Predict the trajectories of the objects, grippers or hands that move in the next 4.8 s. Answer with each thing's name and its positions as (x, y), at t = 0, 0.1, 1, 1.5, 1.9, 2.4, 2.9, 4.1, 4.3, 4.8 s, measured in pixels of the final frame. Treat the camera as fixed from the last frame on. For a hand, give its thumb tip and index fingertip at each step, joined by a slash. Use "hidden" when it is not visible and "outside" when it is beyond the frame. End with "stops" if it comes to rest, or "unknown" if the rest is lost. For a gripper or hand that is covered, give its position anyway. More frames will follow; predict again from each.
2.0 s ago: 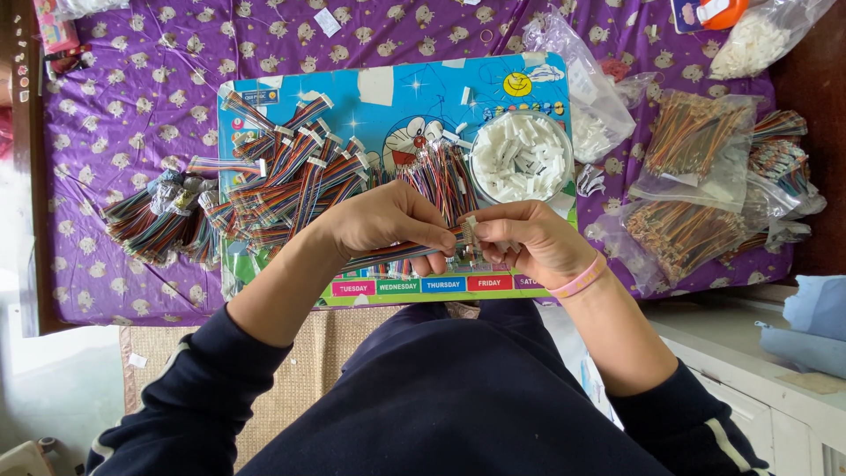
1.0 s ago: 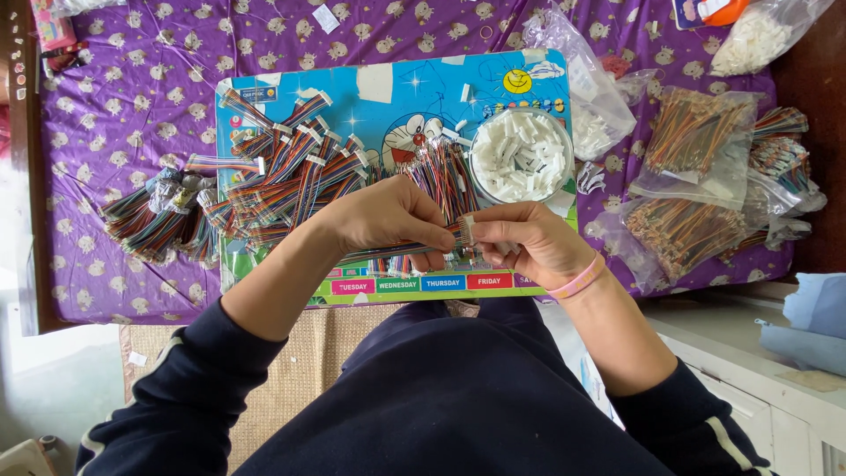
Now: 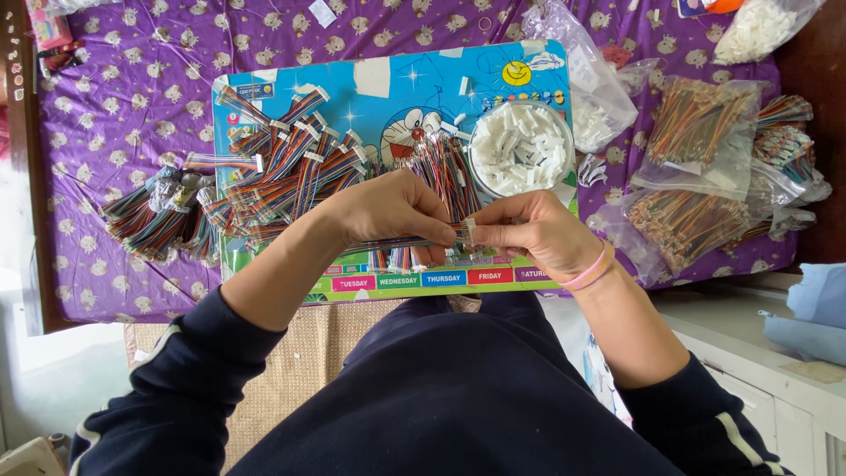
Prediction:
multicolored ribbon cable: (390, 242) (389, 244) (386, 235) (386, 235) (390, 214) (349, 213) (327, 211) hidden hidden hidden
small white plastic connector: (471, 231) (470, 231) (464, 223) (465, 226) (469, 213) (413, 205) (367, 198) hidden hidden hidden
multicolored ribbon cable: hidden hidden hidden hidden hidden hidden hidden (407, 173) (426, 146) (433, 149)
left hand: (454, 240)/(455, 243) (455, 242)/(455, 245) (454, 226)/(453, 245) (454, 223)/(457, 240) (452, 213)/(444, 233) (411, 200)/(410, 203) (410, 244)/(390, 245) (429, 186)/(430, 205) (457, 191)/(449, 202) (454, 158)/(462, 178)
right hand: (469, 236)/(467, 225) (471, 235)/(469, 225) (462, 227)/(461, 218) (461, 229)/(460, 222) (467, 219)/(468, 213) (458, 210)/(455, 207) (411, 275)/(427, 283) (446, 212)/(441, 247) (452, 222)/(443, 233) (462, 222)/(464, 235)

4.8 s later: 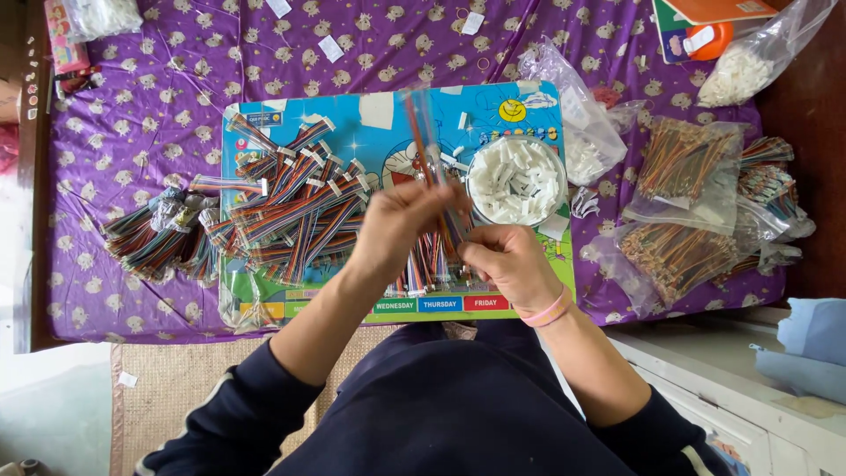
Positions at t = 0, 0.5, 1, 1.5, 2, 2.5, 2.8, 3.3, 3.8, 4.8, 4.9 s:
multicolored ribbon cable: (434, 178) (433, 260) (437, 273) (424, 258) (412, 272) (395, 281) (395, 260) (393, 257) (391, 258) (391, 247) (391, 244)
left hand: (453, 188)/(461, 206) (470, 184)/(473, 194) (484, 223)/(484, 237) (466, 211)/(474, 220) (463, 246)/(467, 252) (465, 273)/(470, 274) (454, 250)/(458, 254) (455, 255)/(457, 259) (454, 258)/(455, 260) (460, 248)/(462, 263) (464, 243)/(469, 258)
right hand: (459, 248)/(461, 261) (491, 213)/(483, 236) (478, 195)/(469, 198) (482, 184)/(465, 197) (475, 228)/(467, 212) (465, 243)/(455, 230) (482, 229)/(469, 221) (483, 238)/(471, 226) (481, 242)/(469, 232) (467, 242)/(465, 234) (471, 239)/(469, 232)

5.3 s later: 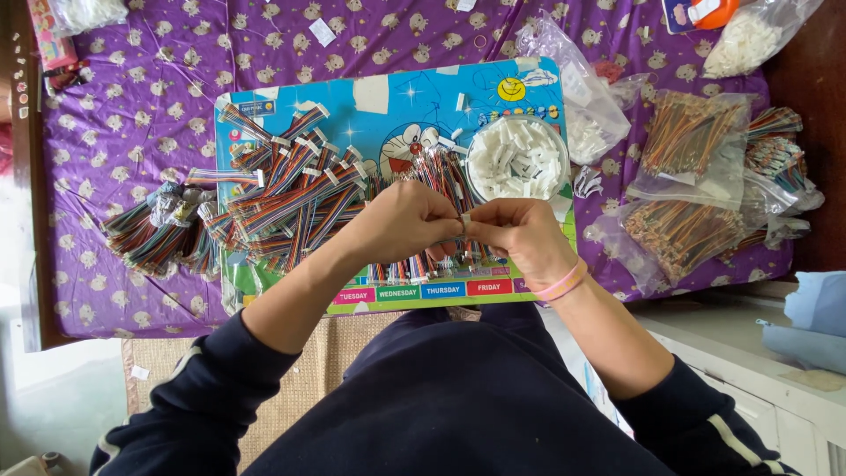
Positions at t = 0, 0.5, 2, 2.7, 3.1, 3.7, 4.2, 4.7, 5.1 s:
multicolored ribbon cable: (389, 234) (393, 231) (384, 235) (316, 211) hidden hidden hidden hidden hidden
small white plastic connector: (465, 223) (469, 222) (461, 224) (371, 196) hidden hidden hidden hidden hidden
left hand: (462, 229)/(463, 247) (458, 224)/(456, 247) (445, 214)/(441, 236) (377, 235)/(365, 227) (339, 247)/(331, 222) (290, 189)/(272, 167) (428, 228)/(411, 222) (423, 221)/(416, 236) (421, 369)/(413, 385)
right hand: (468, 229)/(464, 219) (467, 228)/(464, 221) (460, 231)/(459, 222) (472, 216)/(460, 218) (460, 221)/(449, 224) (466, 222)/(457, 224) (448, 245)/(443, 248) (432, 259)/(431, 273) (409, 258)/(406, 267)

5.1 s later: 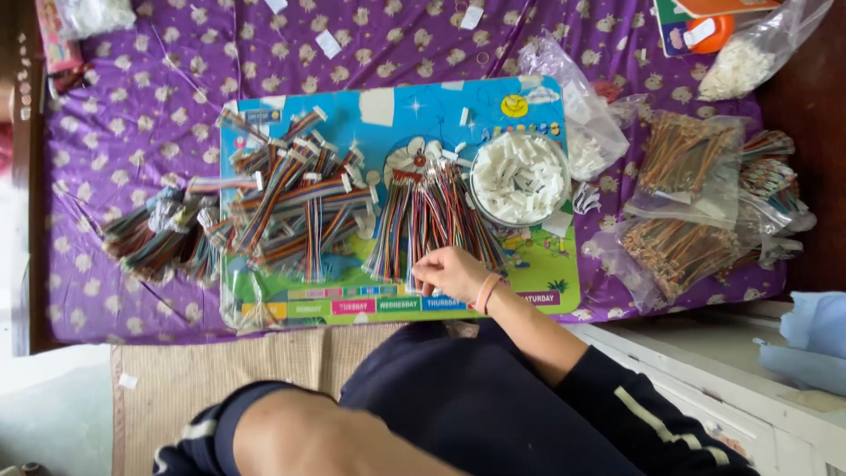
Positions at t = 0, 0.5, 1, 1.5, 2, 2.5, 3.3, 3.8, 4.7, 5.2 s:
multicolored ribbon cable: (412, 238) (412, 238) (404, 223) (435, 187) (423, 194) (417, 210) (436, 288) (433, 283) (427, 280) (404, 263)
left hand: (448, 391)/(438, 407) (393, 234)/(387, 238) (419, 229)/(421, 233) (451, 234)/(457, 253) (447, 210)/(458, 225) (391, 140)/(408, 141) (473, 235)/(468, 249) (469, 238)/(468, 244) (466, 232)/(470, 237) (443, 221)/(450, 222)
right hand: (414, 271)/(410, 279) (425, 269)/(421, 278) (419, 267)/(411, 283) (454, 254)/(454, 263) (455, 260)/(457, 273) (449, 274)/(443, 275) (470, 205)/(463, 212) (471, 201)/(470, 230) (457, 200)/(455, 216) (478, 219)/(464, 205)

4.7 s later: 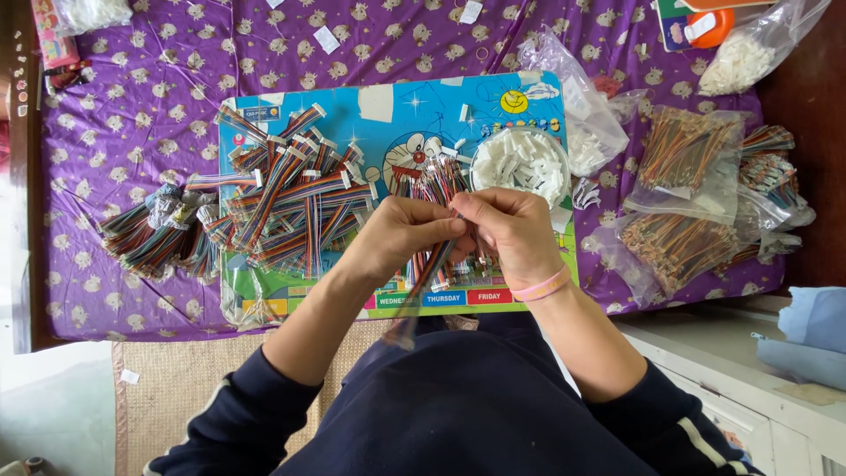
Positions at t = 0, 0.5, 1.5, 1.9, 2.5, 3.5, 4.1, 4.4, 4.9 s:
multicolored ribbon cable: (427, 275) (404, 258) (382, 268) (390, 258) (392, 260) (392, 267) (389, 260) (389, 257) (395, 253)
small white plastic connector: hidden hidden (468, 236) (472, 243) (470, 244) (469, 253) (465, 253) (463, 252) (468, 245)
left hand: (465, 228)/(469, 232) (442, 217)/(450, 217) (447, 262)/(451, 265) (454, 256)/(456, 259) (455, 257)/(459, 260) (454, 261)/(455, 268) (456, 255)/(465, 268) (452, 250)/(455, 266) (443, 230)/(451, 244)
right hand: (456, 196)/(455, 211) (478, 214)/(463, 200) (477, 236)/(462, 230) (480, 249)/(466, 231) (479, 247)/(467, 235) (472, 258)/(468, 248) (464, 257)/(464, 249) (459, 254)/(459, 246) (467, 248)/(465, 241)

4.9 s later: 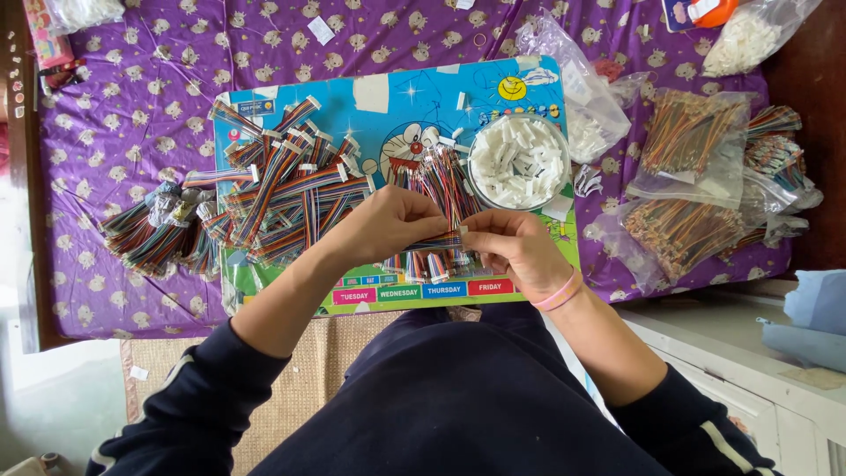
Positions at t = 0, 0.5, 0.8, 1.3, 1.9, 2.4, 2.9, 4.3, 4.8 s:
multicolored ribbon cable: (390, 245) (395, 244) (395, 246) (395, 246) (404, 234) (401, 230) (397, 233) (382, 232) (396, 197)
small white plastic connector: (464, 235) (470, 233) (471, 235) (473, 234) (479, 219) (478, 206) (473, 211) (462, 204) (471, 191)
left hand: (438, 220)/(446, 235) (447, 222)/(453, 232) (446, 221)/(452, 235) (453, 234)/(453, 246) (463, 212)/(464, 228) (463, 208)/(471, 224) (466, 223)/(471, 227) (449, 206)/(444, 224) (452, 200)/(438, 206)
right hand: (463, 238)/(461, 231) (469, 232)/(466, 228) (470, 237)/(466, 230) (472, 234)/(468, 228) (478, 225)/(478, 218) (477, 209)/(474, 203) (473, 214)/(469, 208) (459, 211)/(459, 205) (469, 193)/(465, 190)

